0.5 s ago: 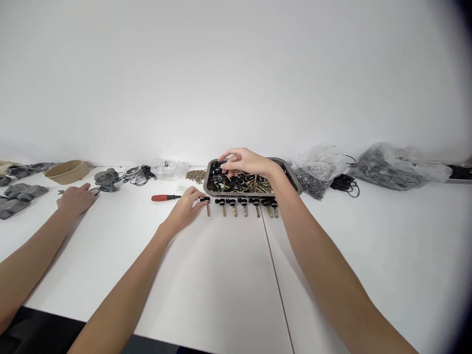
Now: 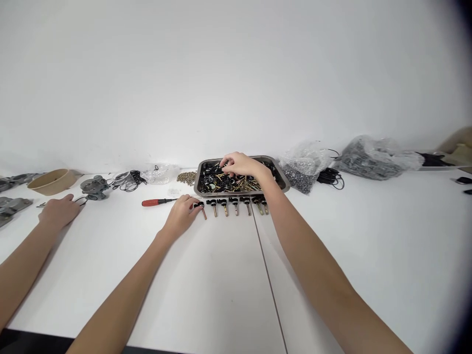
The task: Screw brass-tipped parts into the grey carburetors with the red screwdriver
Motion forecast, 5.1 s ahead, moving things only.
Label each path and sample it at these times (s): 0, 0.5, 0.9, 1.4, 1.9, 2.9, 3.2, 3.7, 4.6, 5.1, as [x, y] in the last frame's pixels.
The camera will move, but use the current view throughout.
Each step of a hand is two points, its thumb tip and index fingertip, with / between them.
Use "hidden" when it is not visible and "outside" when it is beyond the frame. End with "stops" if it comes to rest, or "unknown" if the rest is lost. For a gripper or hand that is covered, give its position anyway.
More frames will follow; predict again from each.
left hand: [201, 205]/[200, 204] [201, 207]/[198, 214] [205, 214]/[200, 213] [206, 210]/[202, 210] [199, 195]/[195, 187] [198, 199]/[195, 191] stops
right hand: [225, 172]/[221, 169] [234, 177]/[234, 178] [235, 186]/[238, 182] [238, 187]/[240, 183] [213, 186]/[210, 183] [247, 176]/[243, 174] [242, 188]/[237, 183] [245, 184]/[243, 183] [241, 189]/[239, 186] [228, 174]/[227, 174]

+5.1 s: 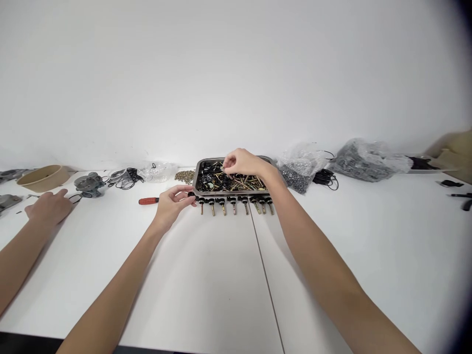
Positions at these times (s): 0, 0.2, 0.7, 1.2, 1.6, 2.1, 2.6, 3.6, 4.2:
black part with brass stem: [192, 195] [193, 195] [192, 195] [188, 196] [187, 204] stops
left hand: [196, 197]/[193, 190] [198, 199]/[194, 189] [196, 198]/[190, 185] [193, 195]/[188, 188] [193, 201]/[189, 203] [193, 204]/[190, 197] [190, 204]/[187, 200] [186, 203]/[186, 203] [190, 208]/[185, 207]
right hand: [227, 174]/[225, 173] [208, 170]/[208, 168] [190, 186]/[190, 184] [208, 175]/[205, 173] [235, 154]/[234, 153] [232, 153]/[231, 153] [234, 152]/[234, 152] [234, 158]/[233, 156] [234, 160]/[233, 157]

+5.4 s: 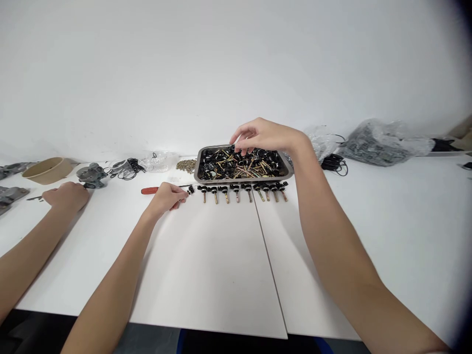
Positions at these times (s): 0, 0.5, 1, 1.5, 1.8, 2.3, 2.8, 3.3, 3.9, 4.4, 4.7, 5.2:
left hand: [188, 196]/[183, 202] [188, 196]/[188, 202] [188, 196]/[188, 200] [193, 195]/[192, 198] [196, 197]/[194, 197] [195, 198]/[193, 201] [192, 191]/[194, 189] [195, 194]/[194, 189] [195, 193]/[193, 189] [194, 192]/[192, 190] [191, 190]/[191, 190] [219, 210]/[228, 202]
right hand: [235, 150]/[231, 147] [234, 152]/[230, 149] [234, 156]/[229, 151] [234, 157]/[229, 152] [233, 158]/[229, 153] [234, 160]/[228, 154] [234, 160]/[228, 155] [236, 160]/[229, 155] [237, 162]/[230, 157] [237, 161]/[231, 155] [226, 154]/[220, 153] [232, 220]/[226, 206]

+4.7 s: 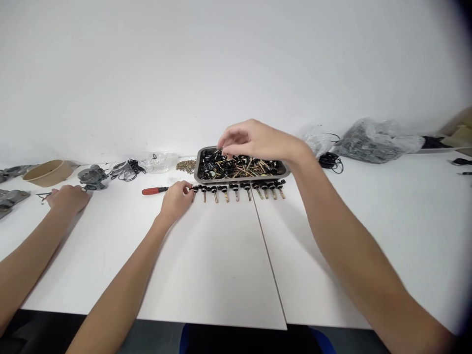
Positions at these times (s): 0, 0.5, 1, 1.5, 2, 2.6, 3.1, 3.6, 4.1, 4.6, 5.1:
left hand: [191, 190]/[191, 190] [219, 209]/[227, 201] [217, 207]/[225, 200] [222, 210]/[234, 199] [229, 213]/[235, 198] [228, 213]/[234, 199] [229, 214]/[234, 198] [218, 201]/[222, 197] [217, 204]/[223, 199] stops
right hand: [224, 154]/[218, 153] [231, 218]/[225, 204] [232, 216]/[228, 201] [231, 216]/[229, 197] stops

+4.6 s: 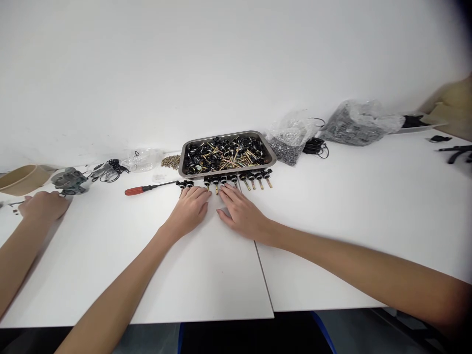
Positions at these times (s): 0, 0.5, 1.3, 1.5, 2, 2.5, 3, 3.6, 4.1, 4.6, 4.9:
left hand: [205, 202]/[213, 195] [205, 201]/[210, 196] [204, 201]/[210, 197] [204, 201]/[212, 196] [189, 196]/[195, 195] [196, 198]/[201, 198] [180, 193]/[188, 191] [186, 196]/[191, 198] [191, 197]/[195, 199] stops

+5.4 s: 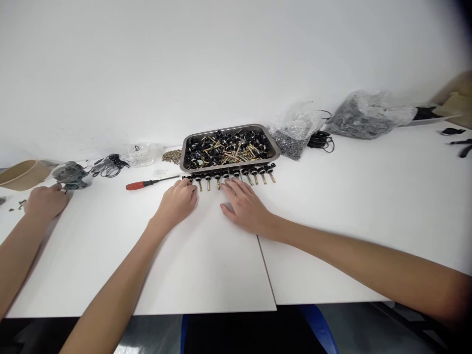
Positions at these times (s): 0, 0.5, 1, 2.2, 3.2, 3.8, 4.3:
left hand: [193, 192]/[196, 195] [192, 189]/[196, 188] [202, 197]/[212, 189] [204, 198]/[215, 191] [187, 205]/[188, 209] [123, 340]/outside outside/[130, 351]
right hand: [224, 204]/[221, 186] [220, 208]/[216, 190] [222, 206]/[220, 187] [220, 208]/[216, 190] [221, 202]/[215, 193] [195, 262]/[184, 250] outside

